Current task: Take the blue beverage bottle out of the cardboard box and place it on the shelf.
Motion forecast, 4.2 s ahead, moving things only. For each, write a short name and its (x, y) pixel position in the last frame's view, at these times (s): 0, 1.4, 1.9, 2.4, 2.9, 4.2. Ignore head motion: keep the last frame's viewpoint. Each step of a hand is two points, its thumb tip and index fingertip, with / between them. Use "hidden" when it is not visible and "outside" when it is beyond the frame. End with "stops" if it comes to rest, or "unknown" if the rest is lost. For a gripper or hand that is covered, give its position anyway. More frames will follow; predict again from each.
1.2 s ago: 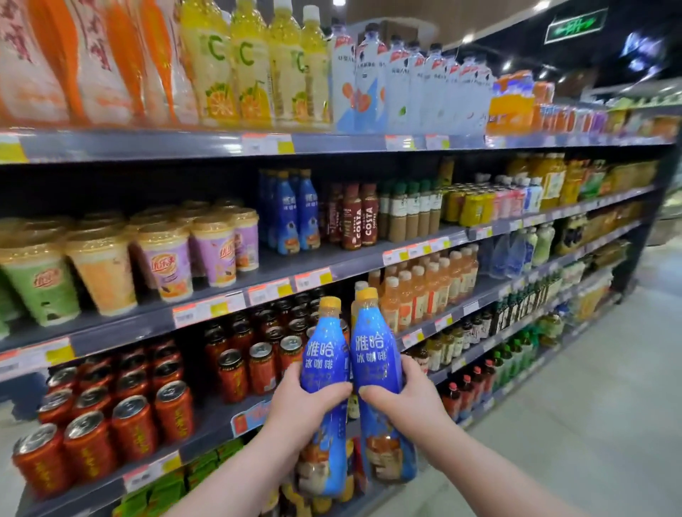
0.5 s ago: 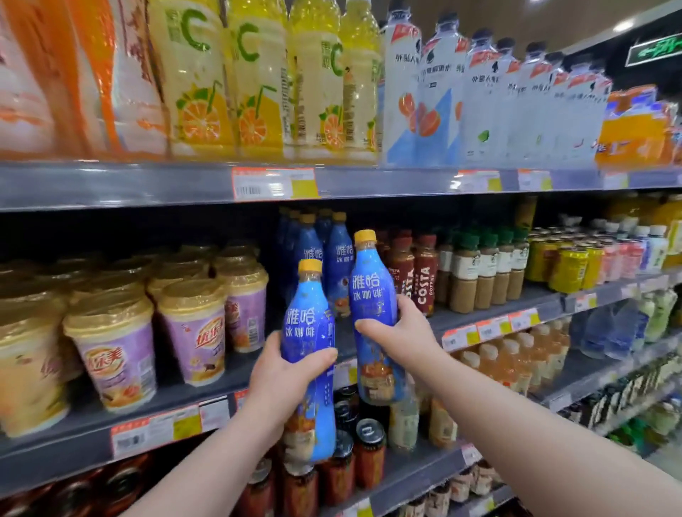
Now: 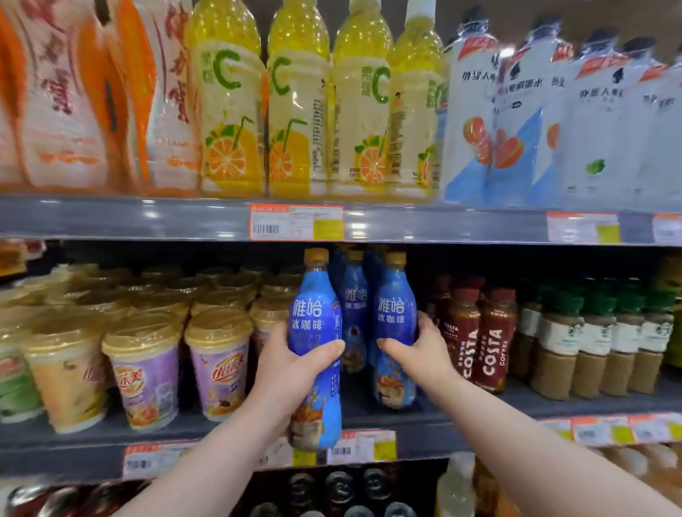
blue iced coffee bottle with yellow cap: (315, 352) (355, 328) (354, 327) (363, 325) stops
dark red Costa coffee bottle: (461, 339) (461, 339) (461, 339) (461, 339) (462, 339) (448, 338)
left hand: (345, 348)/(316, 330) (372, 369)/(347, 344) (372, 372)/(349, 348) (390, 345)/(344, 305) (499, 359)/(461, 315) (474, 366)/(434, 333)
right hand: (380, 342)/(397, 320) (387, 364)/(399, 334) (389, 367)/(397, 335) (419, 346)/(429, 299) (491, 347)/(514, 306) (482, 364)/(489, 328)

